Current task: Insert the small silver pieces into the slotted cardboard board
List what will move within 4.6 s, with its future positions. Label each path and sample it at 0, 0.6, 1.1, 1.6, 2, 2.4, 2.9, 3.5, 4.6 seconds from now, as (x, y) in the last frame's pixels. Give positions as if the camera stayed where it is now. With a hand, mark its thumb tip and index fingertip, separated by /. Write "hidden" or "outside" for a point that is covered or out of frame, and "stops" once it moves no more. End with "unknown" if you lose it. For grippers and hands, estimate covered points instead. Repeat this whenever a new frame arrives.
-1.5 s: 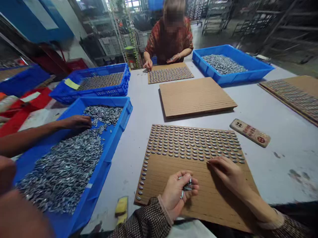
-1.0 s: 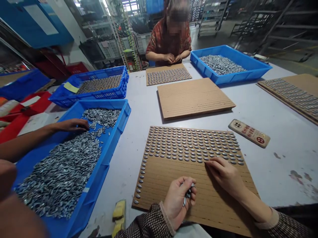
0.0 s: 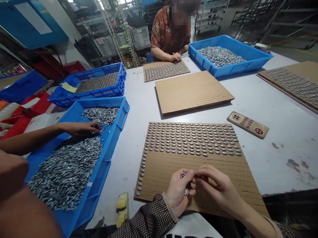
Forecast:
handful of small silver pieces: (186, 184) (194, 183) (192, 180) (196, 182) (199, 185) (198, 182) (203, 184) (203, 187) (200, 186)
left hand: (194, 170)/(192, 176) (198, 173)/(198, 172) (202, 174)/(197, 173) (200, 170)/(201, 168) (203, 171)/(203, 173) (205, 173)/(202, 172) (213, 174)/(209, 179) (205, 171)/(205, 174) (204, 175)/(208, 169)
right hand: (200, 179)/(195, 178) (215, 157)/(211, 157) (215, 161)/(210, 159) (221, 170)/(216, 169) (224, 159)/(216, 158) (225, 159)/(217, 157) (222, 184)/(211, 179) (229, 158)/(224, 158) (210, 178)/(201, 175)

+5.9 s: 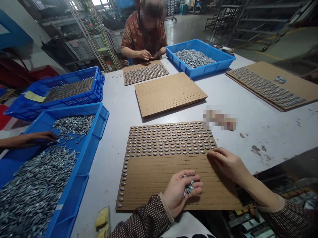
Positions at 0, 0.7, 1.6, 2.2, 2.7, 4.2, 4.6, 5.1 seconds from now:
handful of small silver pieces: (188, 188) (186, 186) (185, 189) (191, 184) (188, 188) (127, 207) (111, 203) (120, 203)
left hand: (195, 179)/(194, 174) (189, 174)/(191, 169) (186, 168)/(193, 175) (197, 174)/(196, 175) (193, 178)/(194, 172) (130, 189)/(134, 183) (110, 191)/(115, 184) (118, 190)/(125, 183)
right hand: (215, 157)/(208, 154) (213, 159)/(206, 153) (196, 185)/(185, 183) (204, 174)/(200, 175) (220, 155)/(212, 154) (139, 189)/(136, 185) (135, 168)/(133, 167) (134, 167)/(131, 166)

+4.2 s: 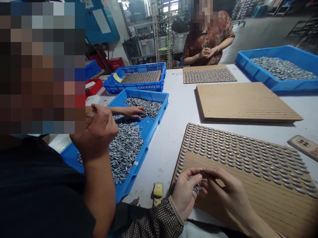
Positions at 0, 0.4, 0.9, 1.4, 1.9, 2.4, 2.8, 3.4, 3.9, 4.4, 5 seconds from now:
handful of small silver pieces: (196, 188) (175, 176) (182, 181) (185, 178) (186, 179) (191, 183) (192, 183) (201, 184) (200, 185) (197, 188) (197, 189)
left hand: (203, 175)/(202, 171) (176, 166)/(178, 162) (183, 169)/(187, 166) (193, 168)/(193, 171) (186, 167)/(189, 162) (191, 169)/(196, 168) (195, 169)/(195, 171) (205, 172)/(205, 173) (206, 174)/(209, 170) (200, 176)/(199, 173) (202, 172)/(201, 172)
right hand: (209, 179)/(205, 174) (194, 157)/(189, 156) (193, 156)/(187, 154) (201, 177)/(194, 173) (202, 161)/(197, 158) (200, 159)/(194, 158) (200, 158)/(195, 156) (211, 176)/(204, 172) (210, 172)/(204, 171) (204, 160)/(199, 159) (210, 170)/(205, 167)

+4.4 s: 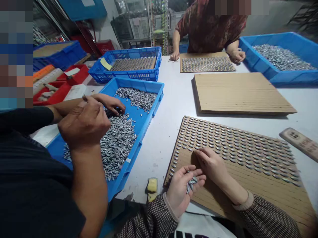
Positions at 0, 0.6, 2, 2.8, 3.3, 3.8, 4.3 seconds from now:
handful of small silver pieces: (191, 184) (191, 185) (196, 181) (199, 183) (201, 176) (202, 179) (202, 179)
left hand: (195, 172)/(194, 168) (196, 168)/(196, 168) (198, 169)/(200, 167) (203, 168)/(204, 169) (216, 174)/(211, 172) (207, 169)/(204, 166) (205, 168)/(207, 167)
right hand: (199, 155)/(194, 153) (204, 166)/(200, 162) (205, 157)/(201, 157) (212, 164)/(205, 161) (216, 175)/(213, 177) (216, 161)/(207, 157) (213, 160)/(208, 157)

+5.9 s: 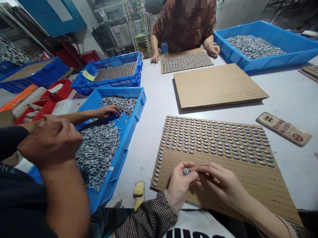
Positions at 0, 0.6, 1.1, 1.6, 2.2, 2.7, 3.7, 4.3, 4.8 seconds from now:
handful of small silver pieces: (186, 173) (187, 177) (190, 178) (193, 183) (197, 173) (194, 173) (195, 188) (192, 187) (186, 175)
left hand: (200, 173)/(193, 166) (195, 167)/(191, 165) (193, 166)/(194, 164) (200, 171)/(199, 167) (209, 179)/(205, 168) (205, 171)/(203, 168) (204, 171)/(202, 171) (198, 172)/(195, 169) (188, 168)/(190, 164)
right hand: (204, 177)/(196, 174) (202, 157)/(196, 156) (202, 158)/(196, 156) (202, 173)/(193, 168) (210, 173)/(206, 174) (210, 158)/(202, 156) (206, 180)/(197, 170) (217, 170)/(214, 167) (218, 169)/(215, 165)

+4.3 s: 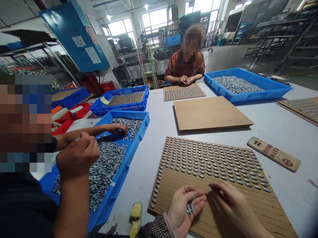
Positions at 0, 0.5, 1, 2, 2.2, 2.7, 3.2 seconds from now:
handful of small silver pieces: (190, 207) (184, 195) (194, 202) (193, 197) (193, 196) (199, 198) (202, 201)
left hand: (195, 191)/(193, 188) (186, 187)/(188, 183) (196, 195)/(194, 192) (200, 191)/(198, 191) (201, 191)/(197, 191) (207, 194)/(204, 192) (205, 193)/(206, 188)
right hand: (213, 192)/(211, 188) (215, 190)/(212, 186) (212, 183)/(208, 181) (214, 181)/(208, 179) (212, 192)/(208, 188) (211, 199)/(203, 190) (223, 184)/(217, 182)

